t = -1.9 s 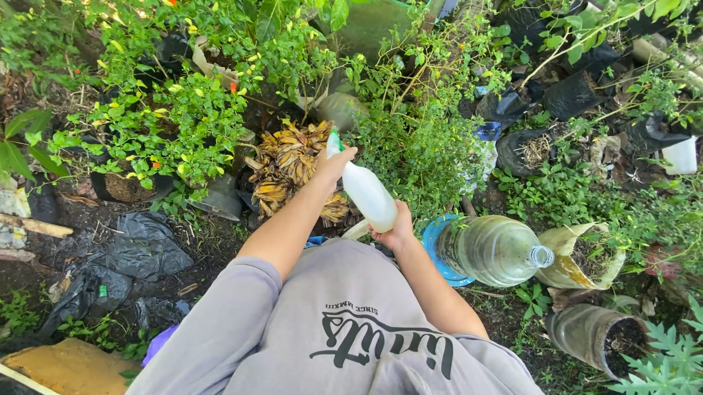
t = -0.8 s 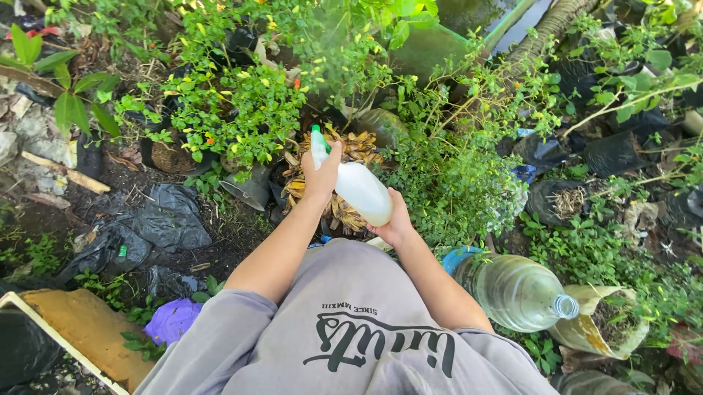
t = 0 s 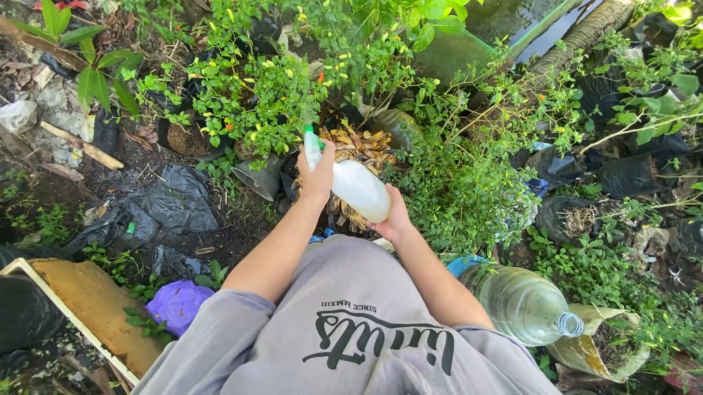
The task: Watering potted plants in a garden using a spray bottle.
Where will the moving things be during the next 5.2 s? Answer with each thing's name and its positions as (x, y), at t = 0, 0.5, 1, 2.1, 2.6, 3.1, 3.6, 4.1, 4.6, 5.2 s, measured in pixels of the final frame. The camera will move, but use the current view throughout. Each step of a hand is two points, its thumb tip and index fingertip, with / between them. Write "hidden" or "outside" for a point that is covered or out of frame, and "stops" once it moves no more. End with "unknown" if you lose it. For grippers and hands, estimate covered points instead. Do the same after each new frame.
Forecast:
white spray bottle with green nozzle: (354, 184) (339, 190) (320, 192) (364, 193) (375, 184) (388, 190) (405, 193) (417, 201) (435, 208) (427, 207)
left hand: (330, 142)/(329, 143) (305, 158)/(306, 158) (279, 164)/(281, 167) (347, 152)/(344, 157) (362, 138)/(360, 142) (382, 146)/(377, 149) (409, 148)/(403, 151) (421, 157)/(415, 161) (440, 166)/(433, 169) (426, 163)/(420, 169)
right hand: (388, 185)/(366, 188) (376, 185)/(356, 191) (359, 181)/(340, 189) (396, 197)/(376, 200) (407, 192)/(385, 194) (417, 201)/(395, 200) (433, 209)/(411, 206) (441, 218)/(420, 214) (461, 222)/(439, 220) (453, 218)/(431, 218)

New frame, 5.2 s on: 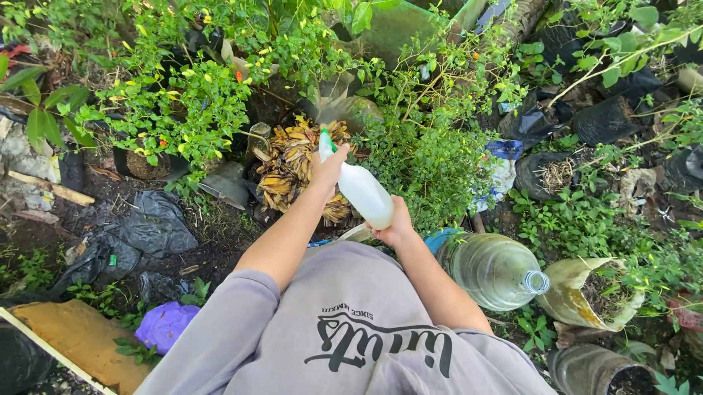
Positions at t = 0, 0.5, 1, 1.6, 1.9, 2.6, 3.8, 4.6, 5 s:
white spray bottle with green nozzle: (360, 190) (330, 171) (312, 169) (293, 166) (280, 168) (285, 170) (337, 184) (330, 184) (331, 184)
left hand: (347, 146)/(343, 153) (311, 118)/(312, 128) (292, 119)/(293, 123) (260, 118)/(264, 124) (243, 124)/(247, 127) (251, 125)/(257, 136) (324, 138)/(325, 143) (313, 136)/(313, 142) (317, 138)/(317, 140)
right hand: (392, 196)/(371, 200) (365, 177)/(343, 179) (348, 178)/(326, 182) (331, 169)/(311, 174) (319, 168)/(300, 174) (322, 172)/(303, 179) (371, 196)/(350, 198) stops

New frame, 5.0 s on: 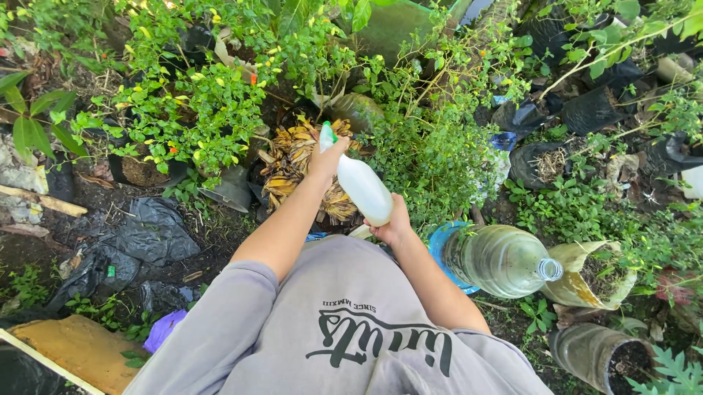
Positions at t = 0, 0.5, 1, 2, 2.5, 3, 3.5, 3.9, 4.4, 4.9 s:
white spray bottle with green nozzle: (359, 184) (379, 190) (374, 188) (309, 189) (304, 199) (288, 205) (272, 207) (258, 196) (264, 192) (267, 193)
left hand: (346, 139)/(345, 142) (371, 146)/(369, 149) (364, 143)/(361, 146) (271, 156)/(272, 157) (264, 176)/(266, 177) (247, 191)/(249, 190) (226, 191)/(229, 193) (202, 175)/(210, 178) (212, 166)/(217, 171) (212, 171)/(218, 171)
right hand: (392, 194)/(370, 197) (410, 203)/(388, 205) (405, 198)/(383, 202) (345, 179)/(327, 190) (340, 181)/(325, 192) (324, 182)/(311, 195) (306, 185)/(291, 201) (294, 176)/(278, 192) (302, 175)/(283, 191) (306, 175)/(288, 191)

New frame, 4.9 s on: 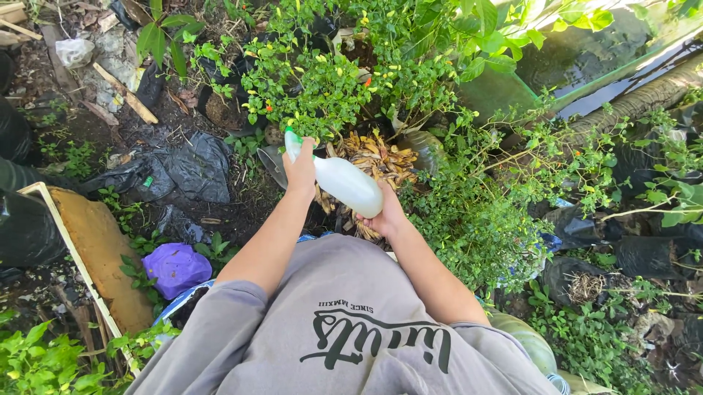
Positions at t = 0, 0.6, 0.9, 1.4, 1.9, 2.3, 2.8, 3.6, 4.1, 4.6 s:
white spray bottle with green nozzle: (341, 181) (340, 185) (345, 185) (348, 190) (333, 199) (355, 195) (369, 206) (402, 197) (381, 177) (362, 157)
left hand: (309, 139)/(313, 142) (312, 144)/(313, 149) (317, 142)/(311, 147) (324, 146)/(324, 152) (301, 162)/(302, 168) (332, 152)/(332, 156) (349, 169)/(347, 170) (392, 150)/(391, 152) (366, 125)/(365, 133) (351, 103)/(349, 111)
right hand: (380, 182)/(357, 188) (380, 185)/(356, 192) (383, 186)/(360, 192) (386, 193)/(361, 199) (372, 196)/(353, 206) (391, 198)/(370, 202) (408, 209)/(389, 213) (437, 208)/(414, 206) (418, 191)/(395, 192) (397, 176)/(374, 173)

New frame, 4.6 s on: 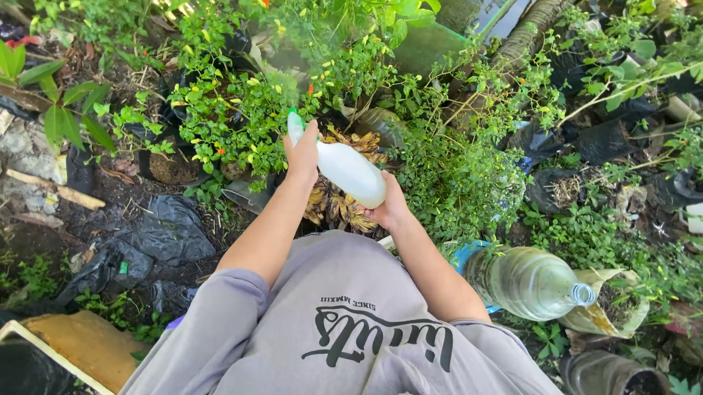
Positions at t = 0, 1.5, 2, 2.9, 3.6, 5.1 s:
white spray bottle with green nozzle: (344, 169) (381, 182) (399, 186) (415, 195) (430, 201) (474, 224)
left hand: (314, 122)/(314, 130) (365, 136)/(364, 139) (388, 140)/(385, 142) (412, 149)/(406, 155) (432, 155)/(429, 157) (484, 183)/(477, 186)
right hand: (383, 173)/(361, 178) (416, 193)/(395, 196) (434, 198)/(413, 202) (443, 211)/(420, 213) (455, 218)/(434, 216) (494, 244)/(471, 242)

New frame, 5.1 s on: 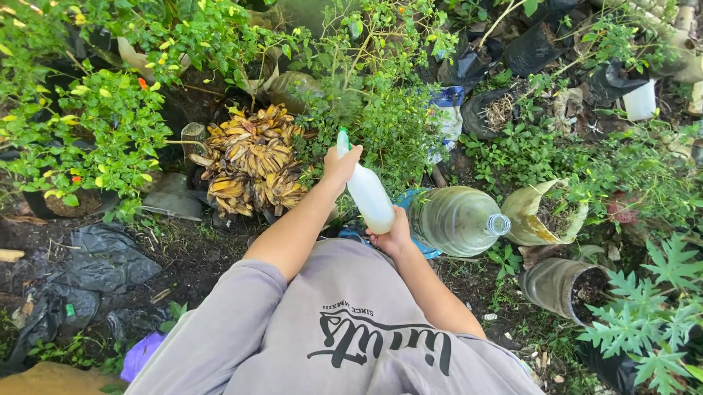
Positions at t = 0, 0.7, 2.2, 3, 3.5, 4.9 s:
white spray bottle with green nozzle: (366, 192) (264, 211) (167, 231) (179, 256) (80, 293) outside
left hand: (360, 147)/(357, 152) (247, 200)/(231, 194) (161, 233)/(107, 220) (185, 244)/(128, 244) (63, 305)/outside outside
right hand: (393, 205)/(371, 209) (277, 183)/(264, 177) (157, 238)/(137, 217) (164, 266)/(144, 242) (77, 281)/(66, 271) outside

